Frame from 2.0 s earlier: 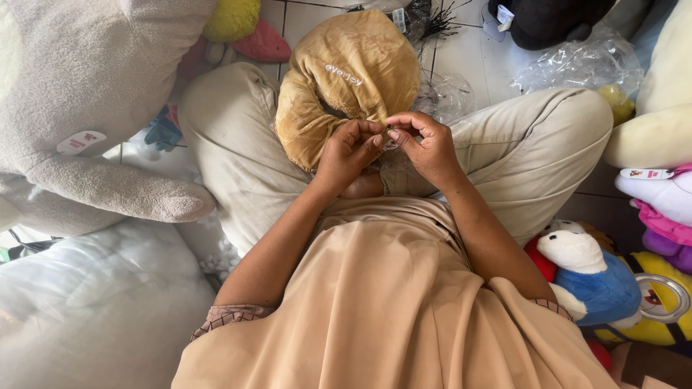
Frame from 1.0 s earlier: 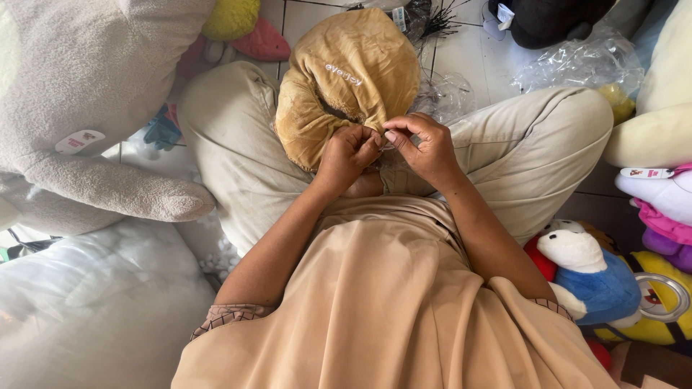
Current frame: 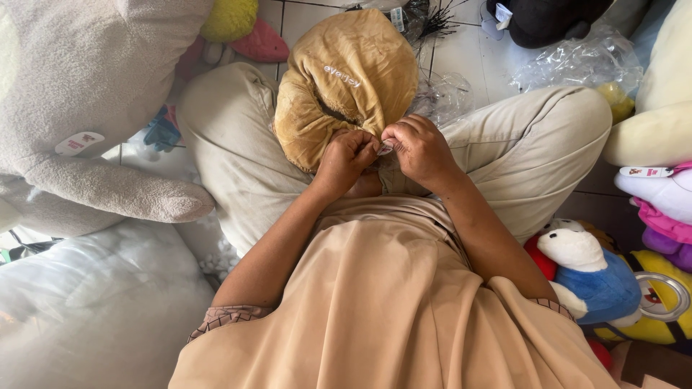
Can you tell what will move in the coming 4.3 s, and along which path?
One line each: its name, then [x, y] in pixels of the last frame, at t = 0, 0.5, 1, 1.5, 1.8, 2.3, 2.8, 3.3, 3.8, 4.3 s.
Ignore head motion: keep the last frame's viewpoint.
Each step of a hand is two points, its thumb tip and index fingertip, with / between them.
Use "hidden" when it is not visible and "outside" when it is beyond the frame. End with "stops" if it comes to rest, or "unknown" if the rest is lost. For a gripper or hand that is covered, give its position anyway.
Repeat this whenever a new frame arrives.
tan plush neck pillow: [344, 85] [345, 85] [347, 85] [356, 95] [325, 83] [329, 95] outside outside [324, 1] outside
clear plastic bag of tags: [440, 99] [440, 99] [440, 99] [440, 99] [440, 99] [440, 99] [440, 99] [440, 99] [440, 99] [385, 110]
left hand: [376, 146]/[378, 149] [375, 145]/[377, 147] [378, 143]/[376, 137] [319, 119]/[299, 104] [296, 104]/[276, 97] [300, 136]/[278, 136] [265, 42]/[236, 28] [286, 37]/[286, 21] [283, 36]/[278, 30] [286, 44]/[275, 21]
right hand: [381, 137]/[387, 139] [378, 139]/[386, 142] [388, 127]/[386, 123] [391, 143]/[401, 113] [389, 143]/[391, 123] [405, 126]/[397, 117] [386, 74]/[389, 58] [358, 68]/[374, 39] [354, 108]/[364, 80] [375, 103]/[381, 75]

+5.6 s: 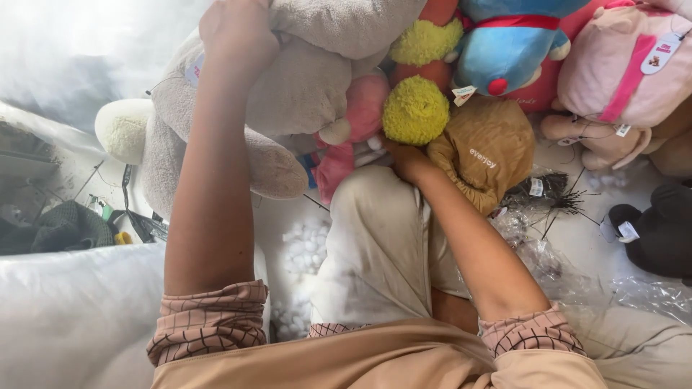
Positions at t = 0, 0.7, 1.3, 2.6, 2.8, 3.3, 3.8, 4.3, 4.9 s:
large grey plush animal: [270, 81] [263, 75] [261, 88] [241, 106] [274, 135] [271, 152] stops
pink and white long-eared plush: [355, 124] [384, 106] [414, 157] [592, 157] [664, 160] [581, 178] [533, 134] [413, 107] [443, 165]
left hand: [279, 35]/[270, 6] [248, 26]/outside [195, 48]/[196, 1] [237, 87]/[226, 37] [329, 135]/[327, 106] [437, 190]/[431, 151] [482, 118]/[462, 87] [298, 67]/[325, 47] [318, 130]/[327, 118]
right hand: [383, 136]/[378, 146] [433, 91]/[432, 98] [505, 148]/[498, 149] [679, 252]/outside outside outside/[656, 189] outside/[652, 170] [478, 245]/[540, 167] [508, 238]/[514, 221]

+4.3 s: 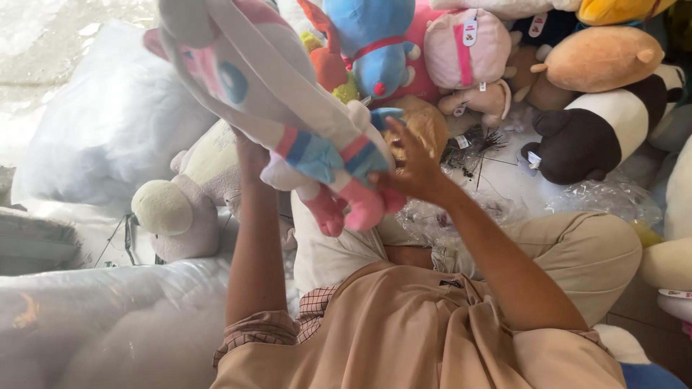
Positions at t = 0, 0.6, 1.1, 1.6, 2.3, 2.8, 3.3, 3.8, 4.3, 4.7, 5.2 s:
pink and white long-eared plush: [292, 108] [342, 146] [360, 125] [312, 134] [308, 119] [307, 145] [313, 140] [311, 147] [309, 150] [294, 145] [307, 154]
clear plastic bag of tags: [454, 216] [454, 216] [454, 216] [454, 216] [454, 216] [454, 216] [454, 216] [454, 216] [454, 216] [454, 216] [438, 221]
left hand: [210, 109]/[231, 96] [248, 154]/[257, 147] [279, 142]/[283, 141] [289, 160]/[292, 160] [296, 175]/[286, 153] [263, 190]/[221, 194] [350, 167]/[337, 171] [348, 179]/[349, 182] [345, 191]/[345, 179] [341, 183]/[325, 164] [420, 244]/[423, 233]
right hand: [371, 181]/[389, 115] [406, 176]/[410, 165] [402, 190]/[425, 146] [364, 182]/[362, 162] [378, 167]/[385, 131] [379, 180]/[386, 150] [382, 181]/[389, 155] [371, 188]/[385, 158] [374, 188]/[383, 155] [380, 219]/[388, 181] [466, 192]/[464, 192]

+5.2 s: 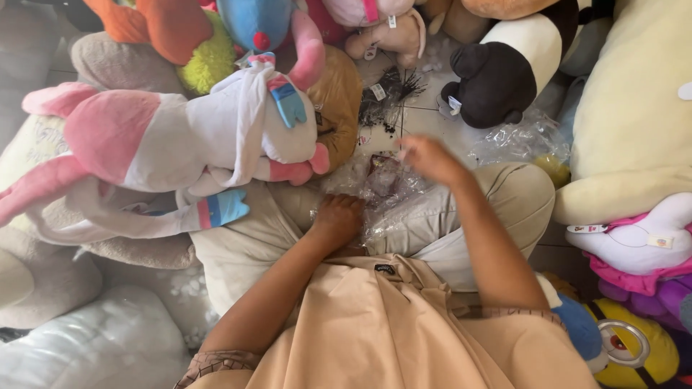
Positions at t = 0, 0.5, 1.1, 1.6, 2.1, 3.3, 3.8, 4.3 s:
clear plastic bag of tags: [376, 186] [374, 188] [378, 185] [390, 158] [380, 168] [383, 170] [384, 166] [378, 178]
left hand: [360, 215]/[361, 201] [356, 210]/[347, 196] [354, 190]/[356, 180] [404, 173]/[402, 167] [368, 179]/[354, 165] [350, 178]/[349, 164] [355, 180]/[359, 167] [339, 188]/[339, 188]
right hand: [401, 156]/[399, 154] [387, 168]/[393, 149] [378, 186]/[379, 186] [378, 157]/[385, 150] [381, 159]/[387, 145] [385, 162]/[386, 162] [389, 156]/[388, 155] [370, 190]/[366, 180]

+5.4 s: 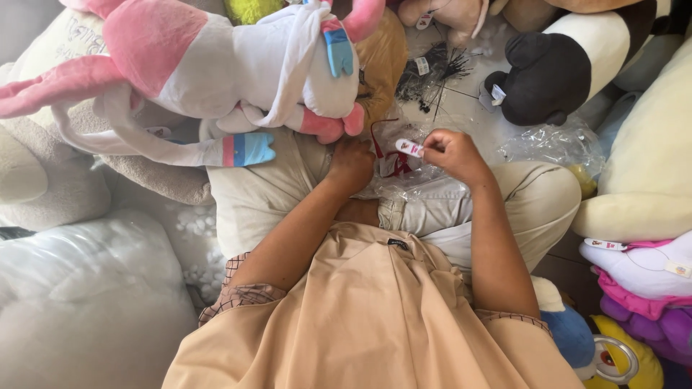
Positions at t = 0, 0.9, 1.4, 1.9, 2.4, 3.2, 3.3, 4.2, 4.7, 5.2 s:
white oval paper tag: [409, 147] [462, 94] [413, 110] [392, 119] [386, 133] [393, 136] [392, 137] [409, 126] [399, 124] [408, 167]
thin black tag fastener: hidden hidden hidden hidden hidden [440, 96] [439, 96] [448, 112] [388, 156] [397, 132]
left hand: [367, 162]/[368, 160] [388, 162]/[402, 153] [396, 180]/[393, 186] [398, 129]/[397, 135] [384, 130]/[390, 134] [390, 137]/[395, 140] [390, 137]/[395, 140] [411, 117]/[418, 119] [404, 116]/[410, 119] [410, 163]/[414, 166]
right hand: [424, 153]/[424, 150] [460, 107]/[466, 107] [430, 115]/[429, 111] [401, 113]/[401, 112] [412, 154]/[407, 138] [430, 114]/[430, 111] [432, 115]/[431, 114] [452, 114]/[454, 116] [385, 164]/[387, 159] [408, 123]/[400, 122]

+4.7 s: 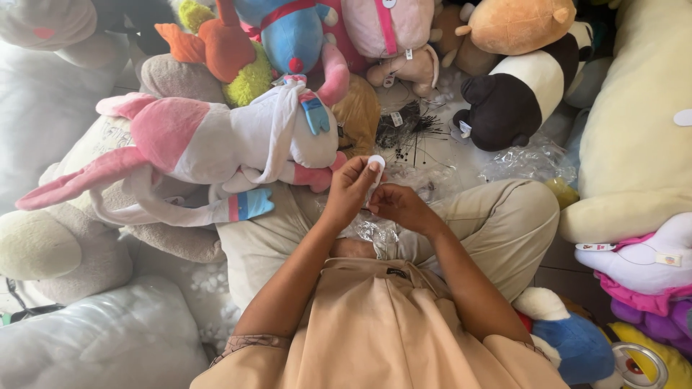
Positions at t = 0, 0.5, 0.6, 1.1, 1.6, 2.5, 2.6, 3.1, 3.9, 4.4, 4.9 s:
white oval paper tag: [374, 171] [388, 206] [385, 202] [366, 193] [373, 197] [374, 198] [374, 198] [377, 195] [374, 203] [370, 207] [361, 205]
thin black tag fastener: [373, 199] [374, 178] [378, 175] [378, 188] [376, 191] [376, 194] [377, 193] [379, 191] [378, 198] [374, 202] [363, 199]
left hand: [377, 164]/[383, 165] [389, 202]/[393, 204] [385, 198]/[390, 198] [369, 189]/[363, 180] [374, 194]/[368, 192] [372, 198]/[370, 198] [373, 197]/[370, 198] [375, 197]/[373, 194] [372, 199]/[372, 188] [368, 207]/[369, 199] [352, 188]/[356, 191]
right hand: [371, 206]/[373, 203] [381, 168]/[375, 169] [391, 163]/[386, 162] [378, 189]/[379, 186] [380, 193]/[379, 201] [379, 198]/[378, 207] [379, 198]/[379, 207] [384, 194]/[379, 196] [370, 206]/[371, 193] [373, 207]/[372, 198] [372, 203]/[370, 199]

